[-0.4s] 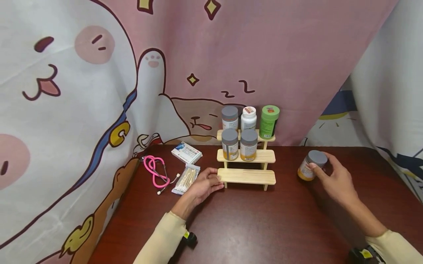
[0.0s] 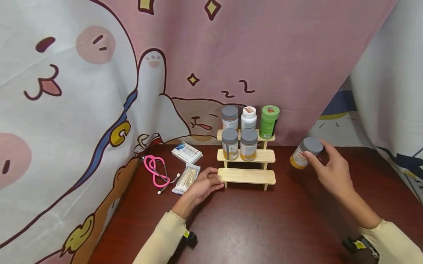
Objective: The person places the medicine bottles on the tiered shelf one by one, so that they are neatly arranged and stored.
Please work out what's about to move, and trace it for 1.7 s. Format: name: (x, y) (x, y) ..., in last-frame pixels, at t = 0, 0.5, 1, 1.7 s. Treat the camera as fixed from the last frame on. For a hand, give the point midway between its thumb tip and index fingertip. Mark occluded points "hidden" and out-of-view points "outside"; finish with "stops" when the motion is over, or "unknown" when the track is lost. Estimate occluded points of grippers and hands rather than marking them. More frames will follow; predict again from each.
gray-capped medicine bottle with white and orange label: (305, 153) (284, 145) (270, 145) (268, 145)
right hand: (314, 148) (291, 140) (278, 139) (276, 137)

